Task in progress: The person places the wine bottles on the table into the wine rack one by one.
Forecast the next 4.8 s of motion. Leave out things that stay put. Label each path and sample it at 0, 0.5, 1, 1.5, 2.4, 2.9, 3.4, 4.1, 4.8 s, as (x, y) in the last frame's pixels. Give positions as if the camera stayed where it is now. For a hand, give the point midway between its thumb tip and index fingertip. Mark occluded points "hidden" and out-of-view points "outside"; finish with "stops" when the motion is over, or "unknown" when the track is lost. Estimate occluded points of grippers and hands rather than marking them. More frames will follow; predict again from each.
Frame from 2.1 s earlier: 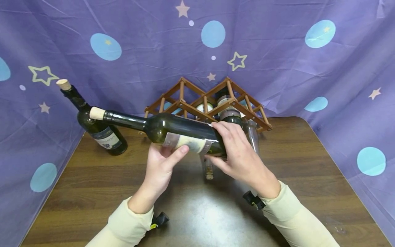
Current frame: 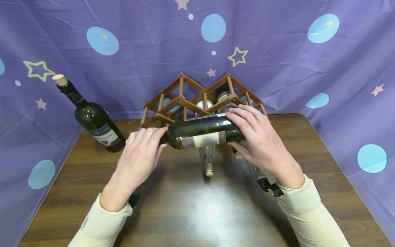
dark green wine bottle with cream and mauve label: (190, 133) (190, 136) (182, 137) (178, 141) (166, 148) (166, 149) (171, 150) (175, 148) (177, 146)
left hand: (162, 135) (158, 143) (151, 151) (149, 161) (146, 175) (152, 180) (159, 183) (167, 184) (170, 183)
right hand: (224, 128) (228, 123) (241, 111) (251, 109) (253, 116) stops

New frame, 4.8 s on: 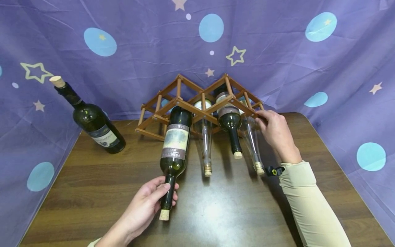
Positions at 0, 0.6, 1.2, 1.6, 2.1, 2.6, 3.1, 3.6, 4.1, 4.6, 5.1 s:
dark green wine bottle with cream and mauve label: (175, 147) (177, 140) (178, 136) (179, 133) (179, 128) (180, 124) (180, 120) (179, 117) stops
left hand: (169, 184) (173, 177) (175, 170) (175, 166) (175, 160) (176, 154) (176, 149) (176, 142) (176, 138) (176, 135) (176, 134)

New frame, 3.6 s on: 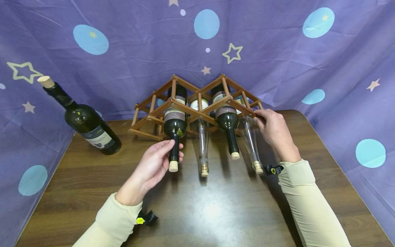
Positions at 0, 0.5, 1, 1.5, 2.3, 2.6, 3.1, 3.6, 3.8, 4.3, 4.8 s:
left hand: (172, 142) (172, 138) (172, 135) (172, 134) (162, 135) (150, 132) (132, 131) (103, 129) (88, 129) (83, 127) (87, 126)
right hand: (250, 115) (250, 115) (250, 115) (250, 115) (250, 114) (249, 114) (250, 115) (248, 120) (248, 122) (246, 126) (243, 127)

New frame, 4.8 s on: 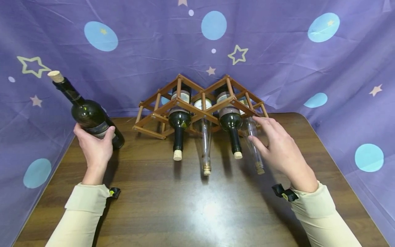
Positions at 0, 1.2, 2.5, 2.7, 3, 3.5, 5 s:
dark green wine bottle with white and blue label: (92, 119) (86, 112) (96, 99) (104, 102) (122, 104) (153, 110) (190, 111)
left hand: (92, 122) (91, 118) (111, 104) (118, 104) (135, 106) (163, 112) (173, 116)
right hand: (247, 128) (247, 125) (237, 118) (234, 118) (229, 119) (212, 125) (220, 121)

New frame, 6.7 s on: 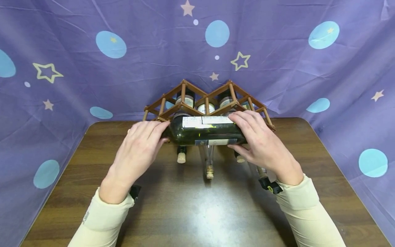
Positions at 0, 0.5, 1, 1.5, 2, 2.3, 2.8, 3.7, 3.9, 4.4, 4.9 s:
dark green wine bottle with white and blue label: (191, 130) (189, 131) (180, 127) (167, 127) (153, 129) (145, 132) (135, 143) (131, 158) (132, 157) (134, 158) (136, 157)
left hand: (163, 130) (157, 132) (147, 131) (134, 135) (118, 140) (112, 145) (103, 157) (102, 174) (103, 175) (107, 176) (110, 177)
right hand: (225, 131) (227, 127) (234, 122) (245, 114) (251, 114) (254, 115) (253, 118) stops

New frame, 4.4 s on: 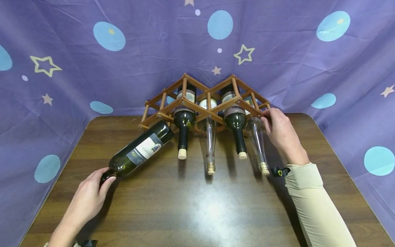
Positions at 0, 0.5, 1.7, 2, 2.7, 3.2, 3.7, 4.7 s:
dark green wine bottle with white and blue label: (135, 154) (136, 153) (146, 155) (150, 153) (156, 147) (161, 140) (162, 132) (165, 122)
left hand: (107, 172) (110, 173) (129, 183) (134, 184) (148, 178) (153, 172) (158, 161) (159, 147)

